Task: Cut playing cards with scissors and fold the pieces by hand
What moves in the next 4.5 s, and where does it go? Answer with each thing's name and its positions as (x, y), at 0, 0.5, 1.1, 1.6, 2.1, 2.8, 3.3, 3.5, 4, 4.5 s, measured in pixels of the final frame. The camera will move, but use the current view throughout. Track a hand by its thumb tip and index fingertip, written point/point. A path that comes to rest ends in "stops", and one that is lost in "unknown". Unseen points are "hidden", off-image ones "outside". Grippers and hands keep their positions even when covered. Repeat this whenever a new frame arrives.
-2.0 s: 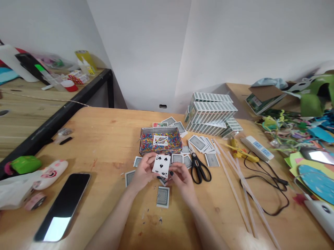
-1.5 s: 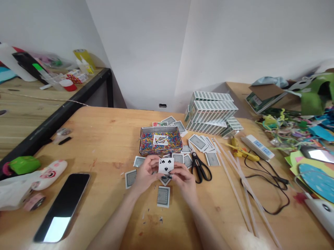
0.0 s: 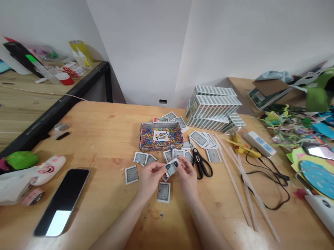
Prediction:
five of spades playing card: (172, 167) (173, 170) (171, 171) (172, 171) (168, 167) (167, 170) stops
right hand: (177, 165)/(178, 161) (175, 166)/(172, 167) (175, 167)/(172, 166) (175, 167)/(174, 169) (174, 166)/(174, 167) (171, 167)/(169, 170) stops

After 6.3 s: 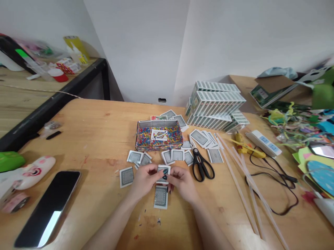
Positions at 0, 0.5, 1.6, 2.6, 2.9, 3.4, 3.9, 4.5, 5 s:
left hand: (165, 172)/(162, 177) (163, 168)/(159, 176) (159, 166)/(159, 178) (160, 168)/(157, 182) (158, 168)/(155, 181) (164, 173)/(160, 186) (161, 168)/(161, 176) (161, 167)/(163, 163) (159, 166)/(160, 165)
right hand: (164, 175)/(169, 180) (165, 174)/(169, 179) (166, 174)/(169, 183) (168, 170)/(170, 179) (168, 171)/(171, 180) (171, 169)/(172, 176) (176, 169)/(172, 168) (168, 170)/(168, 172) (167, 172)/(167, 172)

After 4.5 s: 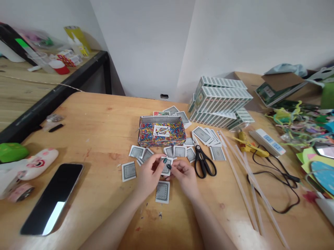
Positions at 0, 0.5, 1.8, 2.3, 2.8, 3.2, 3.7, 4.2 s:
five of spades playing card: (166, 167) (165, 167) (167, 167) (166, 168) (166, 169) (166, 174) (169, 171) (168, 171)
left hand: (164, 162)/(165, 158) (161, 161)/(162, 160) (163, 162)/(165, 159) (162, 161)/(162, 161) (163, 160)/(163, 162) (165, 166)/(166, 167) stops

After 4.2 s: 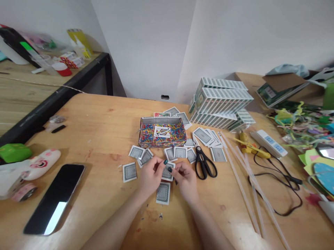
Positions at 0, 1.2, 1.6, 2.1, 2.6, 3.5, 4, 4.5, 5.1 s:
five of spades playing card: (169, 172) (167, 170) (168, 171) (168, 171) (170, 171) (173, 167) (175, 166) (175, 166) (176, 164)
left hand: (164, 164)/(164, 167) (164, 164)/(167, 162) (164, 164)/(167, 162) (165, 164)/(167, 162) (165, 166)/(169, 160) (167, 166)/(170, 161) (167, 168)/(170, 161) (167, 168)/(170, 163) (169, 167)/(171, 164)
right hand: (171, 169)/(174, 173) (169, 171)/(172, 176) (170, 169)/(174, 175) (170, 169)/(174, 175) (171, 169)/(175, 173) (176, 166)/(178, 170) (178, 165)/(180, 168) (179, 165)/(180, 168) (180, 164)/(182, 166)

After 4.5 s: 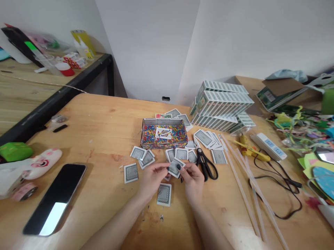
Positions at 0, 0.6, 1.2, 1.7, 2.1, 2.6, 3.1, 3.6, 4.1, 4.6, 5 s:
left hand: (168, 169)/(171, 164) (171, 168)/(173, 166) (170, 171)/(171, 170) (170, 171)/(172, 169) (171, 170)/(172, 170) (170, 170)/(171, 171) (167, 165)/(169, 159) (168, 166)/(170, 165) (167, 170)/(174, 162) (170, 172)/(174, 158) (176, 176)/(174, 158)
right hand: (180, 167)/(181, 170) (182, 166)/(183, 168) (182, 166)/(183, 168) (183, 165)/(184, 167) (182, 165)/(183, 168) (181, 165)/(182, 167) (178, 168)/(175, 167) (173, 169)/(174, 169) (177, 168)/(179, 172) (179, 165)/(182, 170) (177, 169)/(178, 170)

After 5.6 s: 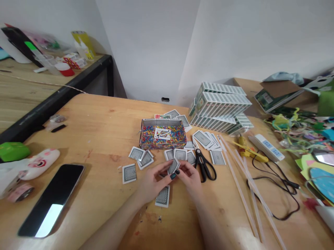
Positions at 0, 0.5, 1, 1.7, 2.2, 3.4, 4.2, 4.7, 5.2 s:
five of spades playing card: (174, 167) (172, 165) (171, 168) (167, 165) (166, 170) (163, 178) (162, 171) (171, 166) (171, 167)
left hand: (173, 177)/(175, 161) (160, 166)/(170, 167) (168, 167)/(170, 165) (169, 169)/(168, 166) (167, 169)/(166, 159) (167, 168)/(166, 173) (165, 165)/(166, 160) (168, 167)/(166, 161) (167, 167)/(167, 167)
right hand: (176, 170)/(175, 166) (181, 165)/(177, 164) (181, 167)/(176, 164) (177, 171)/(175, 158) (175, 175)/(167, 169) (167, 178)/(162, 181) (168, 177)/(165, 169) (173, 169)/(175, 166) (175, 170)/(175, 176)

